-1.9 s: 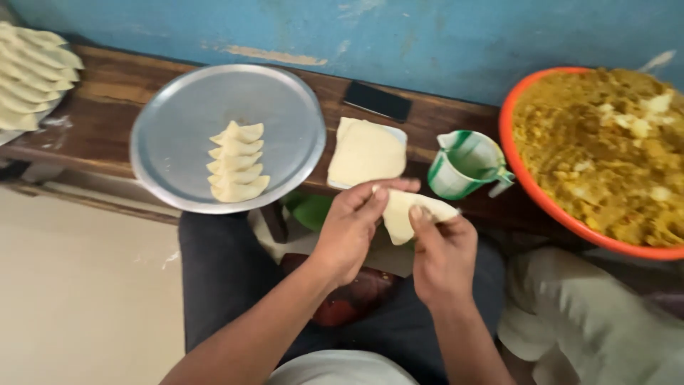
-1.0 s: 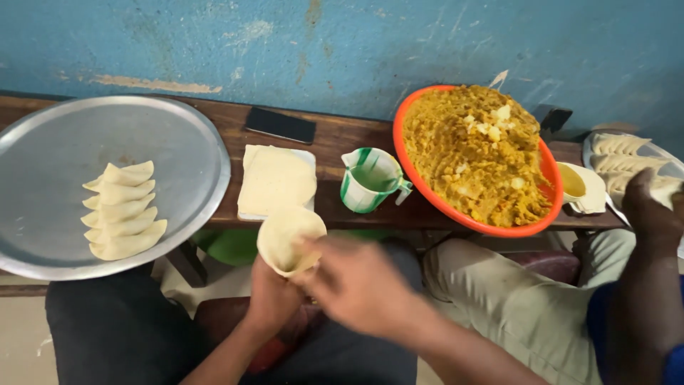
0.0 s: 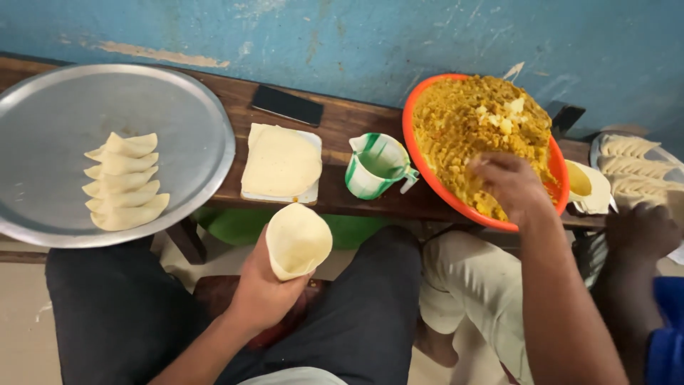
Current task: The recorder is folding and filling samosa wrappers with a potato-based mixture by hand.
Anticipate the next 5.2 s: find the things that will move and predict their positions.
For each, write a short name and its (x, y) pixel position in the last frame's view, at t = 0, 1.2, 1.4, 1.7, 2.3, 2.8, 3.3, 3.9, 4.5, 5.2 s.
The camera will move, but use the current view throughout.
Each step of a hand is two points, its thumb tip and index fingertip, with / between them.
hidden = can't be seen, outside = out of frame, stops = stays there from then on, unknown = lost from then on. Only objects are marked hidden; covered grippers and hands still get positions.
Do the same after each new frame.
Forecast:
samosa dough wrapper: (298, 243) (284, 233) (275, 234) (277, 247) (279, 240) (289, 230) (311, 257) (312, 263) (303, 271) (286, 249)
left hand: (313, 267)/(296, 218) (307, 250)/(296, 221) (300, 259)/(293, 232) (296, 273)/(286, 239) (299, 265)/(291, 217) (306, 258)/(294, 225) (336, 295)/(336, 211) (332, 289)/(339, 228) (328, 277)/(336, 253) (287, 259)/(308, 204)
right hand: (471, 170)/(471, 166) (298, 276)/(270, 246) (384, 209)/(385, 207) (442, 189)/(454, 166) (366, 162)/(383, 175) (231, 346)/(239, 293) (342, 243)/(344, 234) (320, 262)/(320, 254) (298, 273)/(292, 247) (310, 253)/(311, 234)

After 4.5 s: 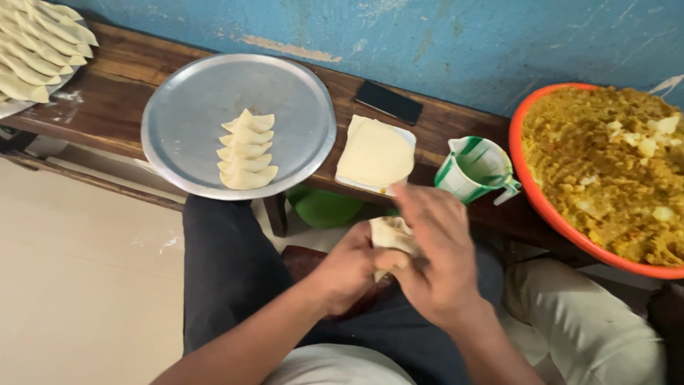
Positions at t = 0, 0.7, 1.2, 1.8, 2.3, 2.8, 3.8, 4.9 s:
samosa dough wrapper: (392, 238) (379, 217) (373, 247) (321, 209) (340, 221) (231, 81) (232, 109) (232, 109)
samosa dough wrapper: (376, 153) (376, 153) (376, 153) (376, 153) (376, 153) (376, 153) (361, 149) (316, 197)
left hand: (408, 253)/(417, 234) (377, 226)/(398, 184) (349, 204)/(407, 207) (278, 175)/(329, 155) (324, 197)/(320, 180) (288, 201)/(287, 192) (297, 190)/(300, 190) (292, 168)/(339, 164)
right hand: (389, 237)/(389, 213) (397, 226)/(400, 209) (374, 249)/(416, 185) (403, 216)/(372, 169) (358, 207)/(349, 195) (230, 88)/(236, 73) (360, 120)/(355, 117) (352, 190)/(350, 179)

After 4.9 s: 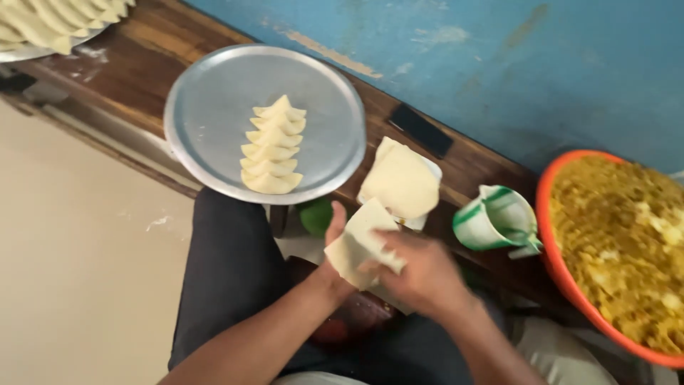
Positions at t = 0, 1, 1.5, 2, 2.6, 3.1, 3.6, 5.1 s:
samosa dough wrapper: (363, 243) (395, 264) (410, 281) (456, 271) (418, 279) (398, 263) (394, 286) (408, 257)
left hand: (340, 203)/(387, 207) (352, 207)/(430, 236) (378, 216)/(432, 239) (413, 219)/(439, 194) (409, 261)/(424, 256) (411, 292)/(411, 249) (403, 313)/(402, 270) (413, 283)/(413, 260)
right hand: (402, 243)/(400, 230) (372, 322)/(400, 249) (463, 276)/(440, 272) (436, 306)/(450, 275) (444, 271)/(434, 266) (510, 231)/(511, 223) (520, 189)/(527, 194) (402, 303)/(395, 276)

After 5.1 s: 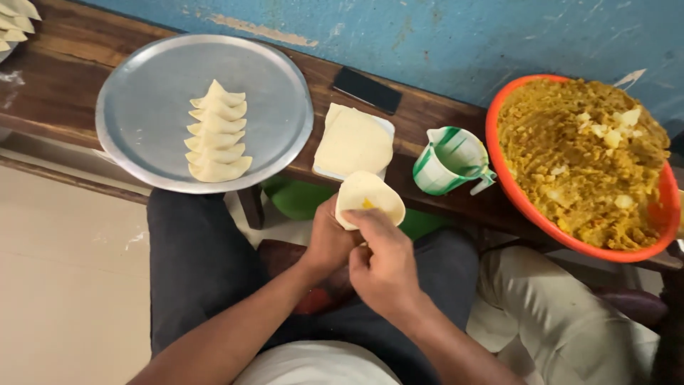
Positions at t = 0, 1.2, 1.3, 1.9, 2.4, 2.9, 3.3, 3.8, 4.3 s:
samosa dough wrapper: (370, 202) (356, 199) (355, 199) (363, 231) (359, 230) (348, 228) (346, 218) (345, 242) (330, 231)
left hand: (378, 226)/(374, 204) (373, 224)/(371, 197) (375, 230)/(374, 194) (384, 258)/(396, 197) (386, 247)/(388, 237) (361, 244)/(375, 217) (350, 227)/(369, 197) (316, 191)/(372, 193) (283, 170)/(352, 162)
right hand: (363, 242)/(350, 217) (363, 236)/(368, 220) (412, 203)/(415, 198) (376, 237)/(373, 214) (359, 231)/(359, 212) (374, 224)/(373, 215) (375, 221)/(377, 204) (364, 242)/(393, 193) (392, 200)/(365, 143)

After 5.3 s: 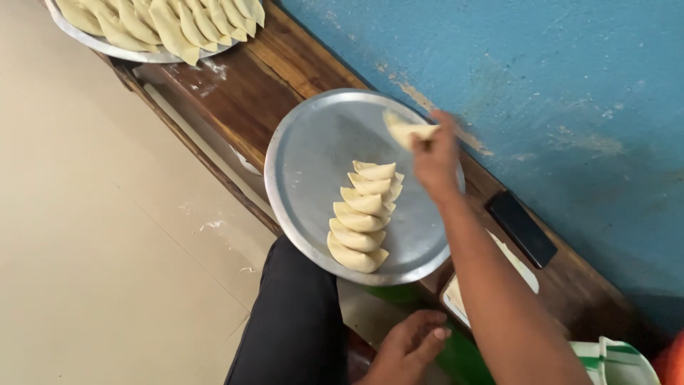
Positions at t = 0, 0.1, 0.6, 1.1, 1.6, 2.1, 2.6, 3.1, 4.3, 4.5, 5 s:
samosa dough wrapper: (408, 132) (379, 156) (411, 166) stops
samosa dough wrapper: (462, 291) (462, 291) (462, 291) (462, 291) (509, 283) (512, 285) (490, 365) (486, 380) outside outside outside
left hand: (441, 332)/(443, 316) (443, 335)/(442, 322) (458, 340)/(457, 334) (454, 345)/(451, 340) (467, 348)/(463, 346) (466, 348)/(463, 348) (446, 301)/(509, 326) (456, 308)/(520, 337) (499, 321)/outside (511, 349)/(542, 378) (574, 365)/(591, 343)
right hand: (418, 141)/(434, 118) (408, 147)/(417, 128) (539, 240)/(539, 234) (506, 242)/(499, 235) (516, 240)/(520, 236) (521, 260)/(526, 254) outside/(521, 369) (594, 363)/outside outside outside outside

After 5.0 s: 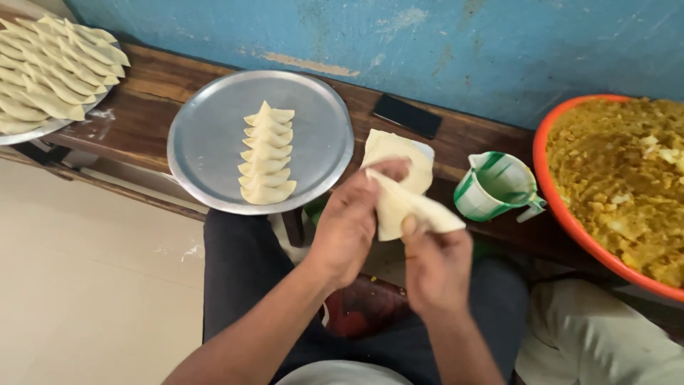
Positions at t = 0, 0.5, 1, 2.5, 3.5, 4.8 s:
samosa dough wrapper: (407, 209) (388, 237) (405, 229) (401, 225) (389, 215) (405, 236)
left hand: (357, 177)/(385, 160) (372, 223)/(386, 211) (410, 259)/(410, 219) (409, 257)/(415, 209) (410, 245)/(401, 212) (418, 274)/(423, 199)
right hand: (404, 231)/(401, 212) (407, 226)/(403, 225) (493, 208)/(496, 196) (409, 249)/(397, 237) (471, 210)/(470, 191) (426, 230)/(421, 220)

